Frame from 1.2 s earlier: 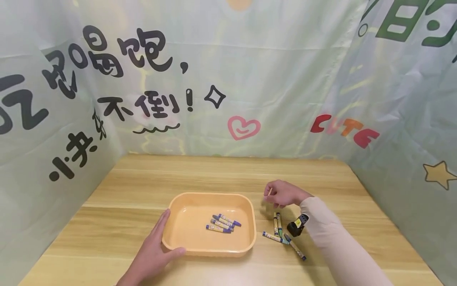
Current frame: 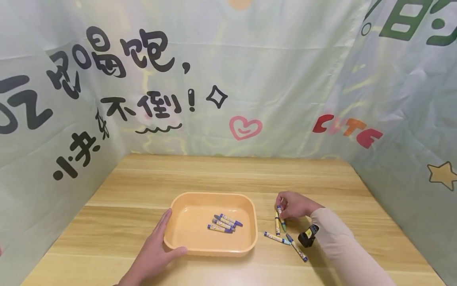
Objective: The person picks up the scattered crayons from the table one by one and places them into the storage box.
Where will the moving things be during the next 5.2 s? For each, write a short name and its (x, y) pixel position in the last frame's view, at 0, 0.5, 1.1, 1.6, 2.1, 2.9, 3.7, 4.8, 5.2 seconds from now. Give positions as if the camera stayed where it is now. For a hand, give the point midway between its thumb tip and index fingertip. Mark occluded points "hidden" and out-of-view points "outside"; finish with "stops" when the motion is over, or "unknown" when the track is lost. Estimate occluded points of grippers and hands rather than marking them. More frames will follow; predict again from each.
green crayon: (282, 220) (281, 213) (272, 205) (263, 201) (254, 201) (238, 206) (227, 216) (217, 233) (217, 232)
right hand: (284, 215) (283, 209) (272, 201) (262, 197) (252, 197) (235, 202) (223, 215) (213, 233) (218, 218)

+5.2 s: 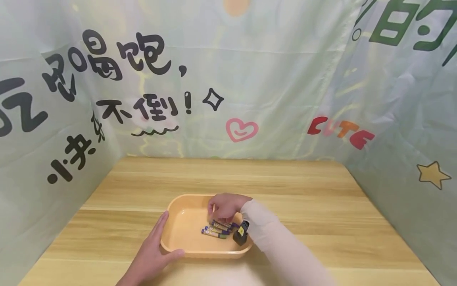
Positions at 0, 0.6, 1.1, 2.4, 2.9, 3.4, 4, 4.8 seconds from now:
yellow crayon: (273, 224) (273, 224) (273, 224) (275, 220) (275, 208) (270, 204) (255, 199) (228, 209)
right hand: (215, 220) (247, 200) (271, 207) (274, 208) (271, 200) (264, 197) (248, 191) (224, 209)

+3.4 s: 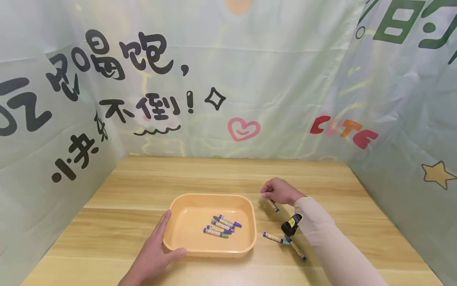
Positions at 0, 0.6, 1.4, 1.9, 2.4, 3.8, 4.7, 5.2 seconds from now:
yellow crayon: (272, 203) (257, 198) (230, 209) (218, 225) (217, 233) (215, 249) stops
right hand: (266, 197) (250, 191) (226, 208) (216, 224) (215, 233) (242, 203) (274, 224) (274, 232)

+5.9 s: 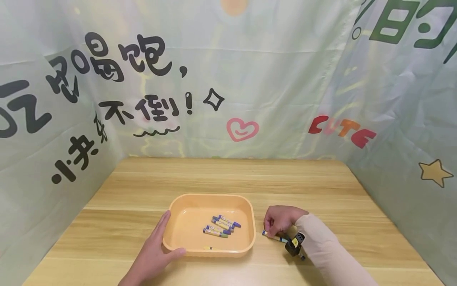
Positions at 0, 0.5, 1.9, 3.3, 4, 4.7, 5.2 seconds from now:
light blue crayon: (275, 238) (272, 221) (249, 200) (223, 214) (207, 222) (200, 222) (201, 222)
right hand: (275, 238) (272, 218) (246, 196) (218, 210) (208, 219) (200, 220) (203, 212)

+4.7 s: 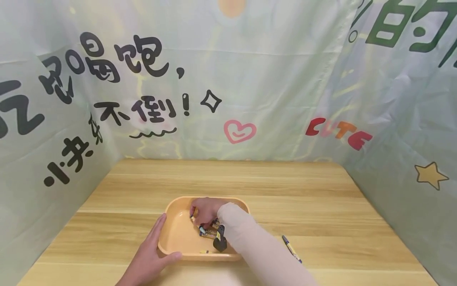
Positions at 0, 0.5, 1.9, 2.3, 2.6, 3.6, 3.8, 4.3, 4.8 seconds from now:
gray-blue crayon: (292, 249) (292, 249) (292, 249) (291, 250) (290, 241) (278, 218) (275, 214) (264, 206) (251, 202)
right hand: (197, 223) (200, 215) (287, 231) (288, 236) (286, 227) (275, 212) (272, 209) (263, 201) (249, 197)

